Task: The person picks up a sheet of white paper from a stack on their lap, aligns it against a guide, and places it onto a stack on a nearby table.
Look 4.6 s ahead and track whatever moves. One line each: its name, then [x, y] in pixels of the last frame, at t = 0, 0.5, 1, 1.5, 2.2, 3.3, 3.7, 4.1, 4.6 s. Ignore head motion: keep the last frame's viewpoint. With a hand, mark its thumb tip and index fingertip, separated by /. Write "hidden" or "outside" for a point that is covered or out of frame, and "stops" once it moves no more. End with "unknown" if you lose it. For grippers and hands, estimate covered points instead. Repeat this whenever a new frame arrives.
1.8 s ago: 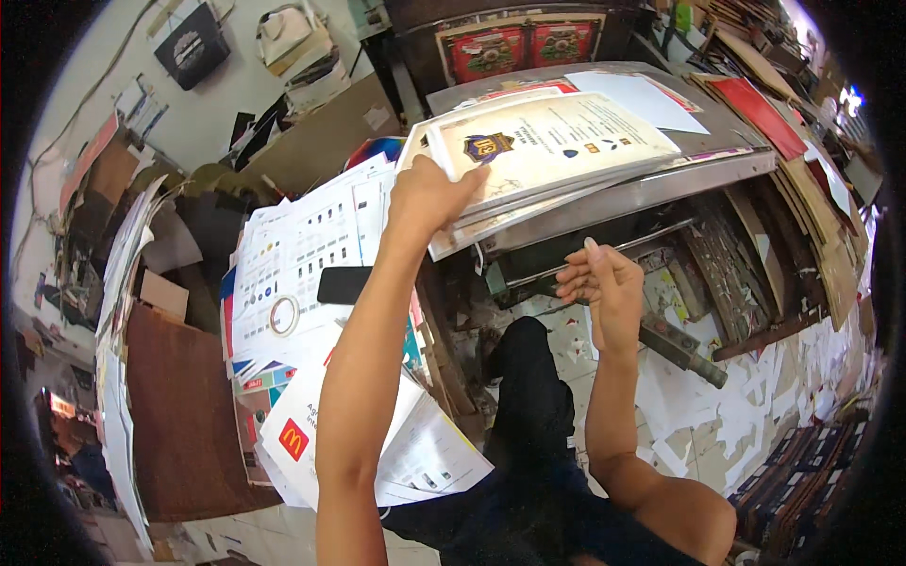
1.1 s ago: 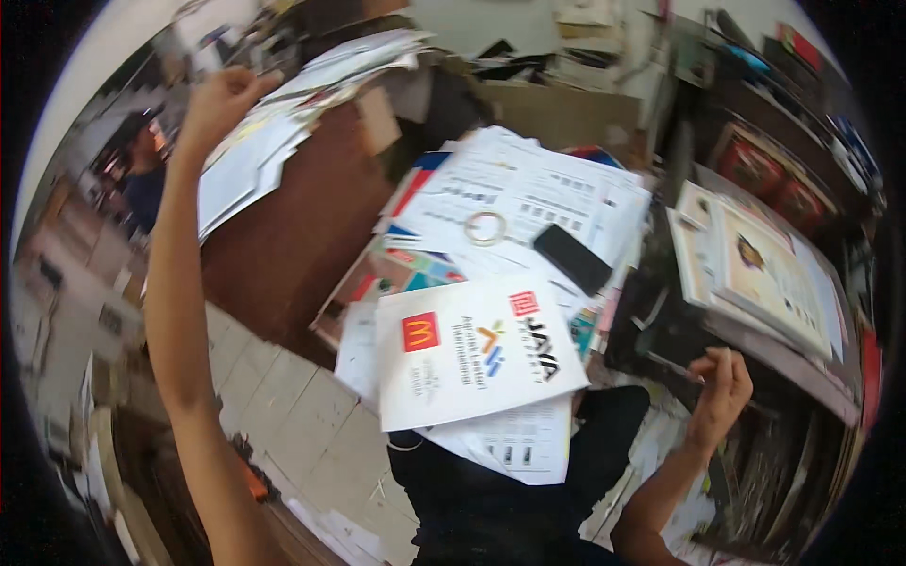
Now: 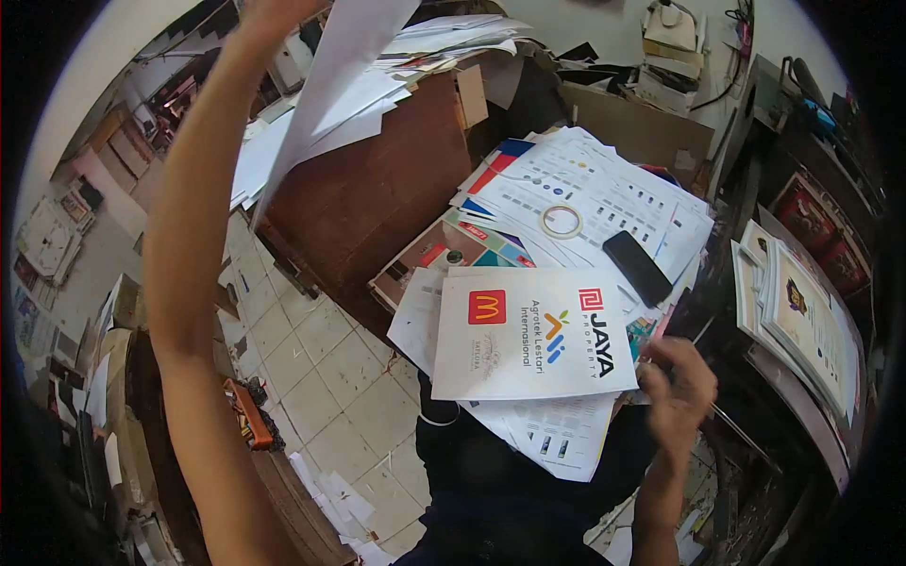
white paper sheet: [333, 78] [635, 222] [539, 379] [527, 373] [512, 368] [623, 250] [533, 301] [508, 249] [571, 308]
left hand: outside outside [547, 336]/[567, 313] [547, 331]/[576, 300] [545, 331]/[575, 293] [260, 348]/[247, 338] [359, 244]/[382, 230] [404, 244]/[393, 212] [435, 408]/[421, 398]
right hand: [641, 365]/[654, 339] [650, 322]/[672, 288] [603, 340]/[593, 312] [582, 328]/[577, 305] [564, 343]/[577, 300] [766, 230]/[773, 194] [700, 354]/[688, 298] [681, 289]/[688, 262] [666, 319]/[664, 310]

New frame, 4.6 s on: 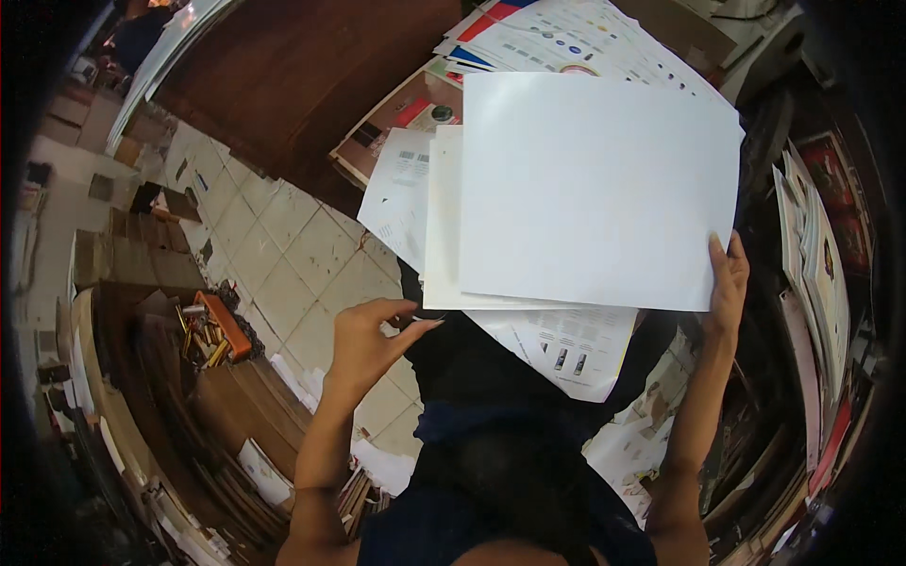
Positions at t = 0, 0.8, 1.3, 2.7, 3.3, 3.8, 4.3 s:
white paper sheet: [597, 191] [559, 210] [555, 211] [563, 221] [563, 221] [548, 219] [555, 221]
left hand: [429, 317]/[410, 303] [434, 311]/[421, 307] [432, 310]/[422, 307] [422, 305]/[403, 307] [419, 306]/[404, 307] [438, 318]/[417, 314] [423, 291]/[431, 324]
right hand: [713, 234]/[708, 221] [679, 228]/[674, 211] [675, 227]/[671, 214] [653, 230]/[653, 225] [648, 235]/[646, 229] [657, 240]/[662, 234] [444, 357]/[449, 295]

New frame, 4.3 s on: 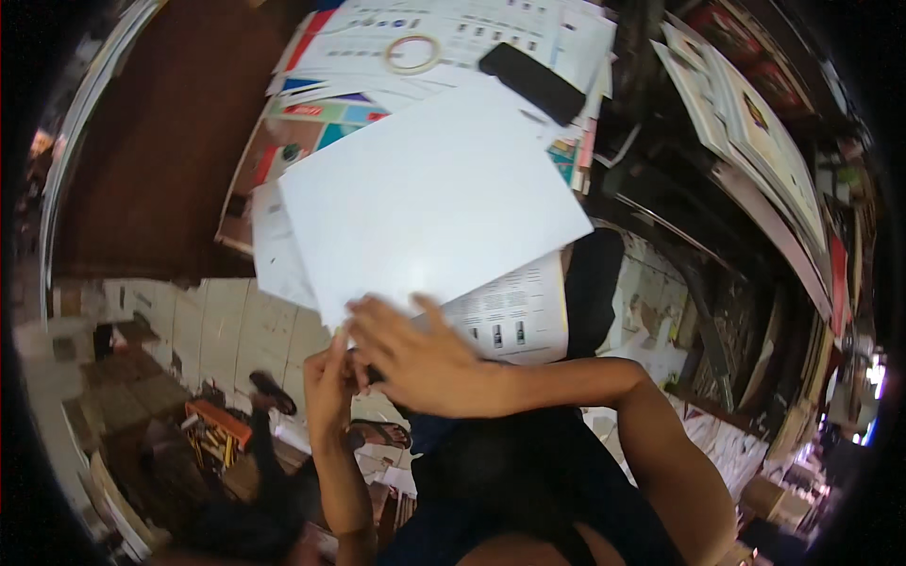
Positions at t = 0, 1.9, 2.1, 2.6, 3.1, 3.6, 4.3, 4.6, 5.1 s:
certificate board with sponsor logos on back: hidden [811, 176] [792, 152] stops
white paper sheet: hidden hidden hidden hidden [61, 140] outside [529, 277] [501, 270] [470, 294]
left hand: [337, 331]/[362, 356] [752, 138]/[715, 97] [732, 139]/[699, 103] [212, 79]/[188, 61] [53, 180]/[50, 181] unknown
right hand: [384, 383]/[358, 326] [759, 255]/[737, 258] [749, 220]/[728, 221] [723, 214]/[705, 218] [639, 169]/[622, 169] [495, 154]/outside [636, 160]/[608, 116] [596, 152]/[567, 141] [531, 173]/[515, 140]

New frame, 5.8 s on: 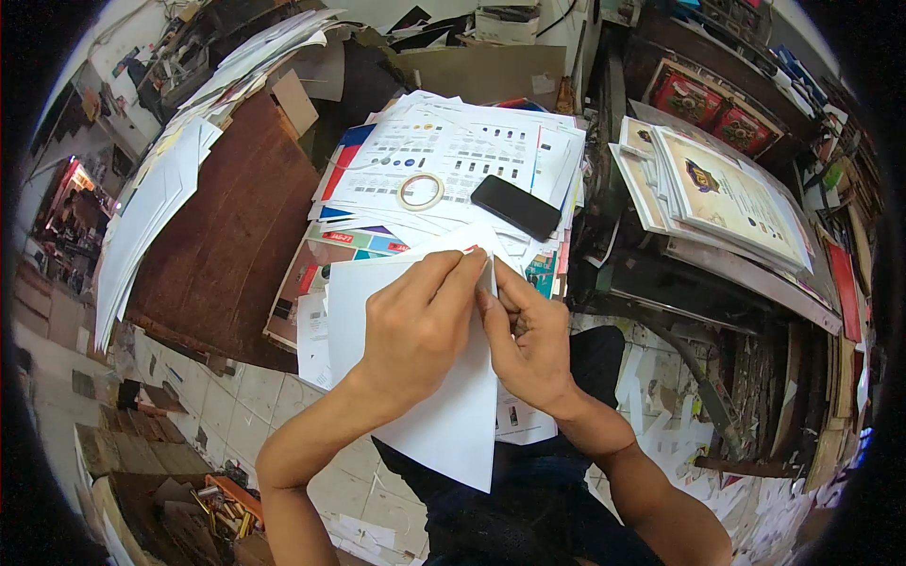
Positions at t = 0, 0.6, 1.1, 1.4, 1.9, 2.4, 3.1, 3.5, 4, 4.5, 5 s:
white paper sheet: [425, 382] [489, 244] [375, 316] [389, 309] [459, 270] [450, 297] [423, 315] [428, 317] [438, 315] stops
left hand: [463, 284]/[476, 250] [208, 406]/[202, 410] [288, 331]/[265, 298] [329, 376]/[311, 358] [355, 413]/[372, 419] [372, 429]/[366, 426] [376, 427]/[369, 424] [370, 427]/[364, 426] [366, 429]/[360, 427] stops
right hand: [484, 294]/[480, 245] [683, 193]/[677, 161] [706, 260]/[675, 203] [556, 249]/[553, 216] [570, 251]/[565, 235] [546, 261]/[543, 245] [538, 266]/[537, 247] [528, 268]/[525, 253] [521, 271]/[521, 258] [520, 275]/[518, 261] [519, 284]/[521, 261]

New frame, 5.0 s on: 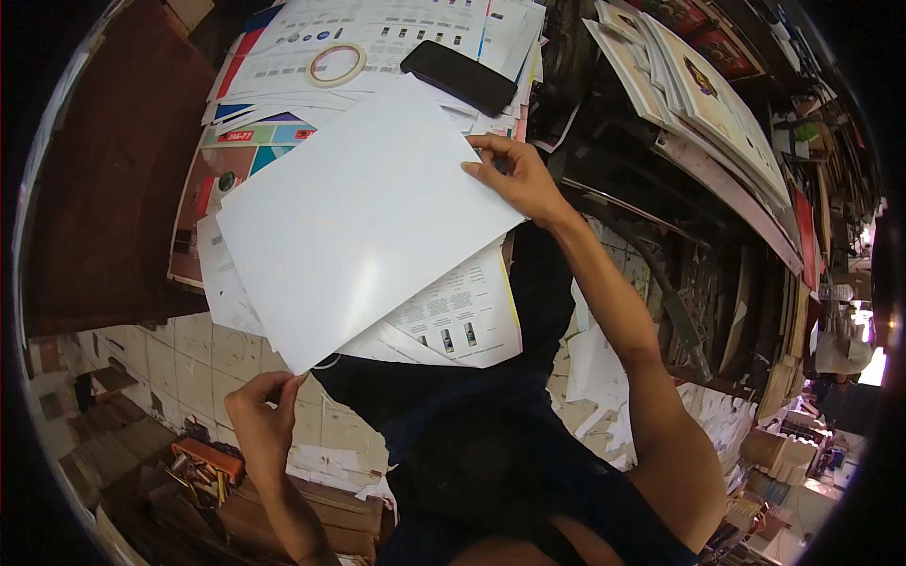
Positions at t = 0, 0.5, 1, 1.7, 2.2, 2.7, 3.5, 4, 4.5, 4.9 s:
certificate board with sponsor logos on back: hidden hidden hidden [813, 86] [761, 137] [740, 120] stops
white paper sheet: hidden hidden hidden hidden hidden hidden hidden [393, 44] [372, 411] [370, 379]
left hand: [296, 375]/[286, 376] [283, 352]/[313, 382] [276, 373]/[298, 409] [470, 265]/[468, 237] [484, 296]/[486, 274] [96, 226]/[66, 182] unknown
right hand: [467, 167]/[467, 140] [355, 381]/[318, 328] [459, 295]/[482, 204] [850, 135]/[832, 98] [774, 165]/[754, 168] [763, 197]/[763, 180] [697, 272]/[701, 198] [636, 172]/[663, 130] [397, 297]/[380, 277] [356, 319]/[351, 316]

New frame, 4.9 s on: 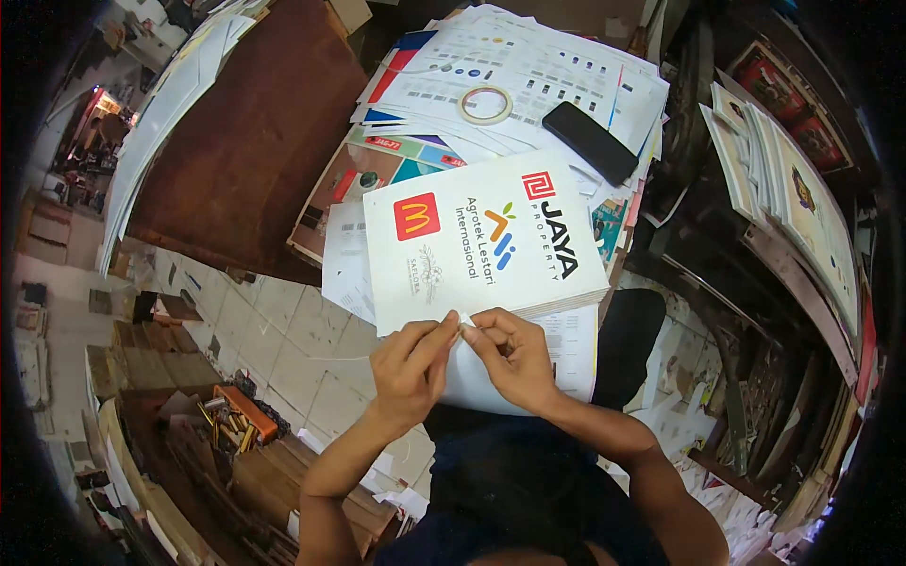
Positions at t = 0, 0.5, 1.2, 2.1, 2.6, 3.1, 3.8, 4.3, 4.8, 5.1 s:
white paper sheet: [464, 379] [447, 387] [446, 387] [453, 375] [451, 391] [442, 347] [388, 307] [512, 174] [511, 198] [503, 221]
thin white tape backing strip: hidden hidden hidden hidden [461, 297] [345, 282] hidden hidden hidden hidden
left hand: [446, 337]/[453, 311] [442, 334]/[449, 308] [441, 332]/[447, 306] [429, 292]/[425, 283] [442, 322]/[459, 296] [289, 298]/[287, 290] [293, 273]/[277, 234] [318, 264]/[286, 237] [415, 358]/[397, 334] [425, 360]/[410, 356]
right hand: [466, 329]/[461, 325] [461, 342]/[454, 305] [459, 341]/[456, 300] [458, 336]/[454, 318] [463, 335]/[462, 292] [532, 297]/[531, 273] [837, 229]/[818, 171] [662, 192]/[653, 171] [641, 203]/[631, 188] [618, 191]/[608, 181]

